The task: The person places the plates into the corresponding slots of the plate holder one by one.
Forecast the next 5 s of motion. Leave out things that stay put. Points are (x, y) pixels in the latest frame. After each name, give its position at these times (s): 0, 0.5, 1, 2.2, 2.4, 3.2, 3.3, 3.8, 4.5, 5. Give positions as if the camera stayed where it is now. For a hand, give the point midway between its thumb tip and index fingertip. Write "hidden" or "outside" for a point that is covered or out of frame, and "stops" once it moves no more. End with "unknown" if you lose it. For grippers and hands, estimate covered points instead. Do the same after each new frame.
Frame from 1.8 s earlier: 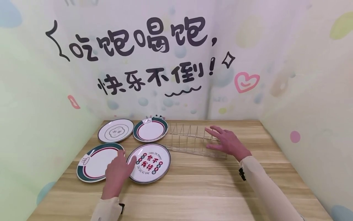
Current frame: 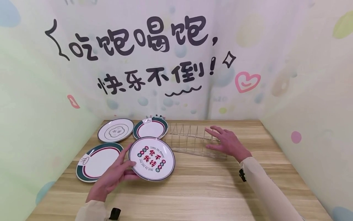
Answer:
white plate with red Chinese characters: (152, 159) (160, 142) (170, 125) (185, 122) (188, 122) (193, 128) (193, 128) (192, 130) (192, 131) (191, 132)
left hand: (133, 152) (141, 135) (154, 120) (175, 116) (180, 116) (191, 122) (191, 122) (190, 127) (190, 134) (161, 134)

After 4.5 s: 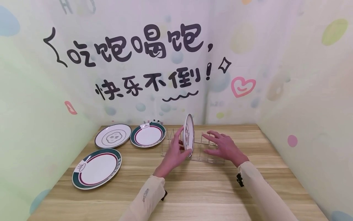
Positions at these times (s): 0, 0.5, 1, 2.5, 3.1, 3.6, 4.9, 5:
green-rimmed plate with red ring: (148, 135) (148, 135) (148, 135) (148, 137) (147, 134) (146, 128) (157, 125) (159, 125)
left hand: (187, 138) (158, 138) (141, 143) (135, 139) (133, 135) (132, 128) (142, 123) (145, 123)

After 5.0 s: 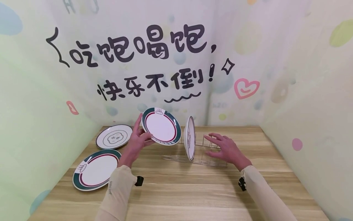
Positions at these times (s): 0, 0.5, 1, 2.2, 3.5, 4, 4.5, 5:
green-rimmed plate with red ring: (161, 126) (168, 129) (173, 130) (182, 138) stops
left hand: (146, 124) (155, 125) (165, 125) (179, 137) (126, 140) (91, 161) (78, 180) (79, 177)

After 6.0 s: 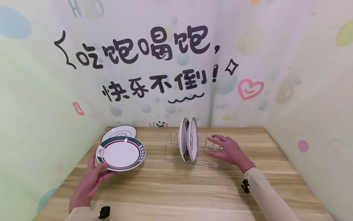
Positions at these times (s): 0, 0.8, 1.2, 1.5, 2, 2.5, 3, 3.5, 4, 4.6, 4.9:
green-rimmed plate with red ring: (121, 153) (151, 132) (161, 129) (167, 131) (171, 129) (176, 131) (177, 136) (176, 138) stops
left hand: (102, 155) (135, 131) (147, 127) (156, 127) (164, 125) (172, 127) (176, 132) (174, 137) (142, 134) (121, 145) (120, 147)

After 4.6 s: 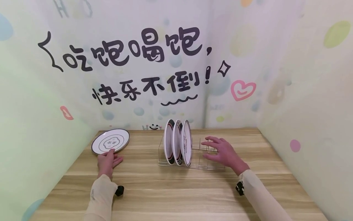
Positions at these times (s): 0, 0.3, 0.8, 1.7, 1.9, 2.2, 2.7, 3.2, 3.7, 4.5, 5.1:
white plate with black flower outline: (110, 142) (111, 141) (112, 141) (114, 143) (113, 143) (115, 139) (126, 130) (137, 129) (143, 129) (151, 129) (156, 131)
left hand: (112, 150) (111, 152) (112, 152) (105, 151) (103, 149) (103, 143) (112, 135) (120, 131) (126, 129) (137, 127) (146, 128)

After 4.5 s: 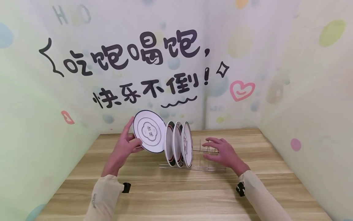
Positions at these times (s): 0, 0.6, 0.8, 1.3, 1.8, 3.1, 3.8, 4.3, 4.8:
white plate with black flower outline: (150, 131) (155, 133) (157, 134) (161, 134) (164, 141) (161, 143) stops
left hand: (137, 129) (146, 130) (149, 130) (155, 132) (160, 137) (160, 150) (196, 169) (200, 172) (198, 174)
right hand: (203, 151) (203, 151) (203, 151) (203, 151) (203, 151) (203, 146) (213, 138) (205, 146) (206, 155)

